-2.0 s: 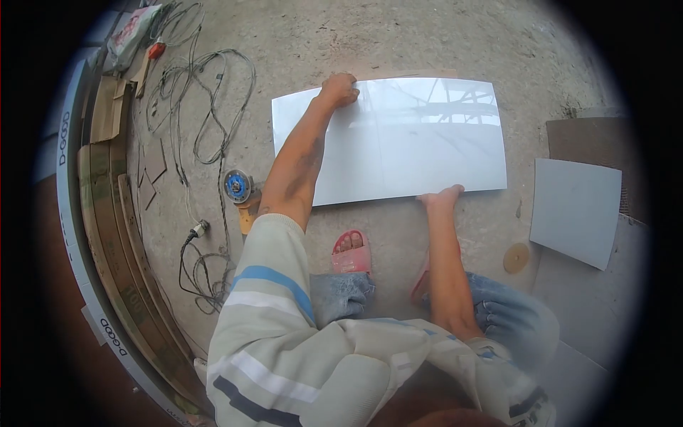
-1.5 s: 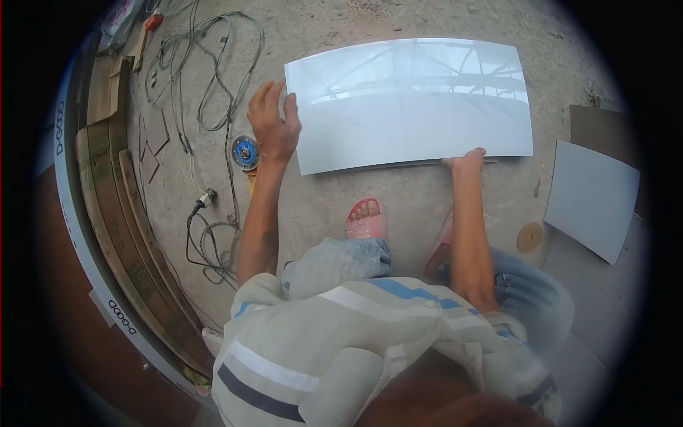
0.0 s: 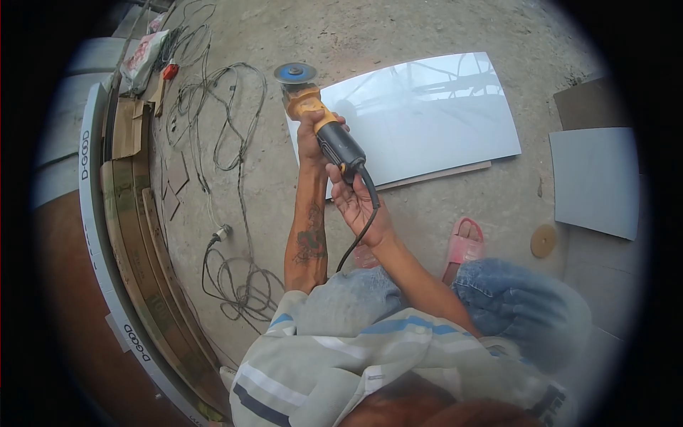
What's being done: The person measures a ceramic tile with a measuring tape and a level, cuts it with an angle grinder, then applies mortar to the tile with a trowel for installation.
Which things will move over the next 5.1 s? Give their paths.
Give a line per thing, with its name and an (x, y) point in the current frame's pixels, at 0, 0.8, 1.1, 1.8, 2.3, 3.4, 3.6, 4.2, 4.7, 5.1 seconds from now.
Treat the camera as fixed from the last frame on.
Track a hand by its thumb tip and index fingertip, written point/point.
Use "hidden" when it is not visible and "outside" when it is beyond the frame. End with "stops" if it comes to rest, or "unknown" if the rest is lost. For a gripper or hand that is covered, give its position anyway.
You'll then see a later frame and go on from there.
yellow and black angle grinder: (318, 121) (354, 112) (352, 105) (353, 105) (354, 104) (354, 105) (353, 104) (353, 103) (354, 106) (356, 111)
left hand: (320, 113)/(332, 115) (360, 101)/(352, 115) (358, 95)/(352, 109) (358, 93)/(351, 109) (360, 94)/(353, 108) (365, 89)/(347, 107) (364, 90)/(346, 107) (364, 89)/(345, 107) (365, 93)/(346, 111) (367, 99)/(347, 117)
right hand: (362, 177)/(345, 166) (358, 162)/(372, 137) (358, 153)/(372, 131) (359, 150)/(372, 131) (359, 150)/(372, 131) (357, 150)/(371, 133) (359, 150)/(372, 133) (359, 148)/(373, 135) (358, 152)/(374, 140) (359, 158)/(376, 146)

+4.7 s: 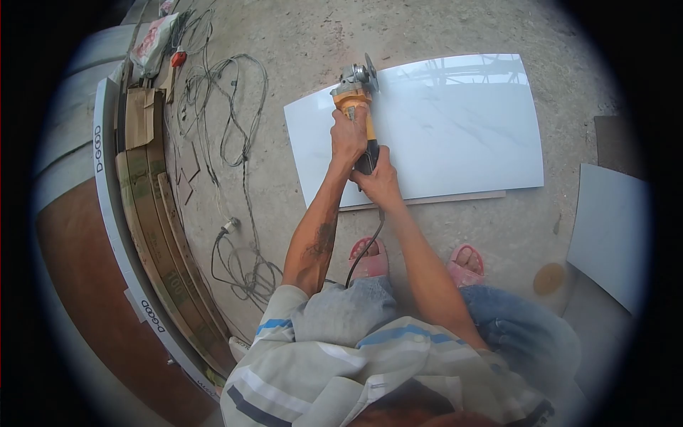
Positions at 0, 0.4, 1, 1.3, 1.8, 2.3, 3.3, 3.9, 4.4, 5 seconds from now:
yellow and black angle grinder: (356, 111) (357, 119) (357, 121) (358, 126) (360, 133) (361, 136) (364, 151) (365, 155) (367, 162) (368, 170)
left hand: (363, 104)/(345, 119) (365, 112)/(345, 127) (366, 115)/(344, 129) (368, 119)/(345, 133) (370, 127)/(346, 140) (372, 131)/(348, 143) (376, 147)/(352, 157) (378, 153)/(354, 163) (379, 160)/(355, 169) (381, 168)/(356, 176)
right hand: (352, 173)/(373, 156) (353, 181)/(374, 164) (350, 181)/(374, 171) (353, 188)/(377, 174) (353, 196)/(378, 180) (354, 199)/(379, 184) (357, 214)/(381, 197) (360, 216)/(383, 205) (361, 223)/(384, 208) (363, 231)/(385, 210)

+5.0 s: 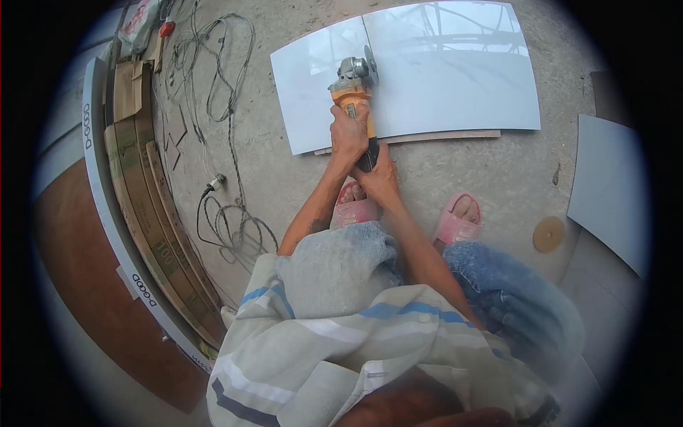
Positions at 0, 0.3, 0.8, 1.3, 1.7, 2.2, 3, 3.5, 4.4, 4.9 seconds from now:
yellow and black angle grinder: (353, 105) (354, 106) (355, 111) (356, 116) (358, 124) (359, 132) (360, 139) (358, 145) (274, 176) (341, 169)
right hand: (349, 167)/(373, 147) (350, 168)/(372, 151) (350, 173)/(373, 154) (351, 178)/(375, 160) (353, 183)/(377, 168) (354, 191)/(378, 175) (356, 196)/(380, 180) (350, 203)/(375, 182) (495, 114)/(529, 79) (513, 127)/(534, 86)

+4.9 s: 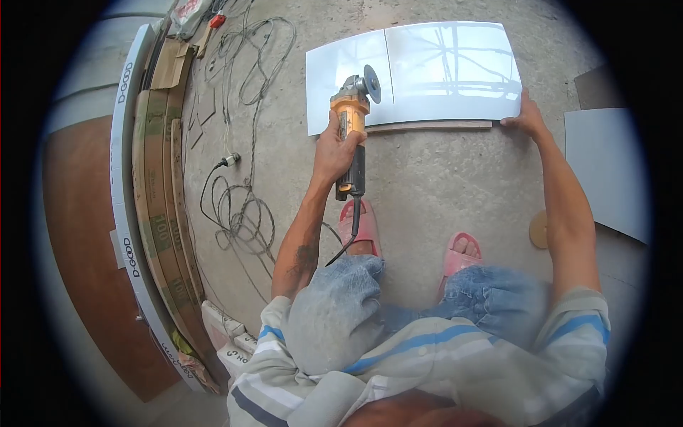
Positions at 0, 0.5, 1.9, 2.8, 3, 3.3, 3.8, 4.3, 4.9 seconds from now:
yellow and black angle grinder: (350, 128) (357, 123) (367, 118) (367, 125) (367, 129) (367, 133) (369, 139) (368, 150) (368, 153)
left hand: (362, 135)/(333, 115) (368, 132)/(339, 117) (377, 125)/(349, 111) (377, 135)/(350, 119) (376, 140)/(351, 122) (376, 144)/(351, 125) (377, 151)/(351, 132) (377, 164)/(350, 144) (376, 166)/(350, 145)

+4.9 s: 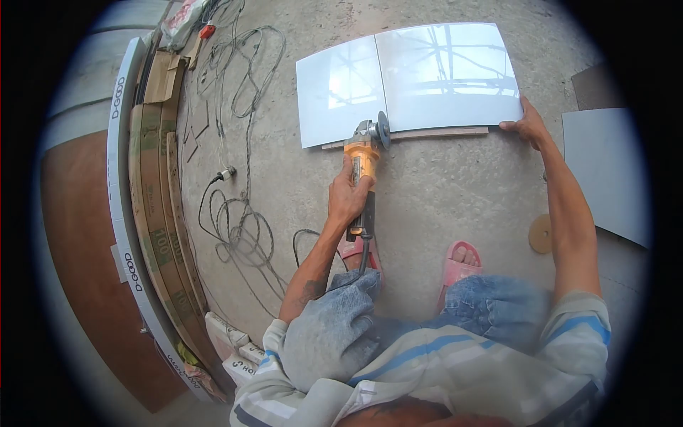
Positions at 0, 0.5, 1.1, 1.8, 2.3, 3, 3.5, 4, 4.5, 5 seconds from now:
glossy white ceramic tile: (415, 78) (415, 79) (409, 78) (443, 72) (439, 66) stops
white ceramic tile offcut: hidden hidden hidden (334, 94) (334, 94) (334, 94) (334, 94) (334, 94) (332, 110) (336, 115)
yellow and black angle grinder: (362, 167) (357, 137) (356, 138) (356, 155) (332, 175) (268, 161) (286, 171) (284, 180) stops
left hand: (371, 181)/(344, 159) (365, 146)/(340, 129) (364, 145)/(345, 134) (364, 163)/(339, 145) (336, 183)/(325, 169) (270, 165)/(278, 156) (295, 170)/(289, 170) (290, 180)/(281, 180) (311, 176)/(308, 176) (312, 158)/(320, 155)
right hand: (503, 127)/(519, 97) (502, 127)/(517, 94) (499, 127)/(519, 96) (498, 127)/(517, 95) (456, 108)/(469, 97) (296, 185)/(295, 209) (354, 101)/(358, 82) (344, 72)/(345, 41) (347, 83)/(347, 55) (330, 65)/(349, 52)

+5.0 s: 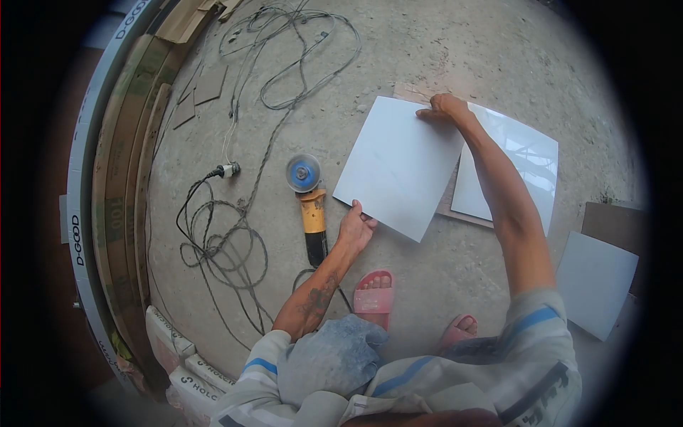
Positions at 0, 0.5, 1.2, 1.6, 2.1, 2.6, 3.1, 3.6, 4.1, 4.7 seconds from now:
glossy white ceramic tile: (519, 165) (519, 165) (519, 165) (519, 165) (519, 165) (509, 167) (545, 247) hidden hidden outside
white ceramic tile offcut: (400, 165) (524, 223) (595, 294) (591, 280) (597, 284) (597, 284) (597, 284) (597, 284) (597, 284) hidden
left hand: (356, 200)/(365, 200) (440, 225)/(446, 224) (457, 281)/(452, 265) (449, 274)/(446, 259) (402, 295)/(407, 272) (396, 290)/(394, 268) (368, 301)/(359, 281) outside outside outside
right hand: (417, 111)/(437, 106) (570, 244)/(568, 220) (616, 294)/(618, 290) (613, 285)/(624, 280) (554, 200)/(568, 172) (535, 156)/(542, 120) (574, 270)/(576, 267) unknown

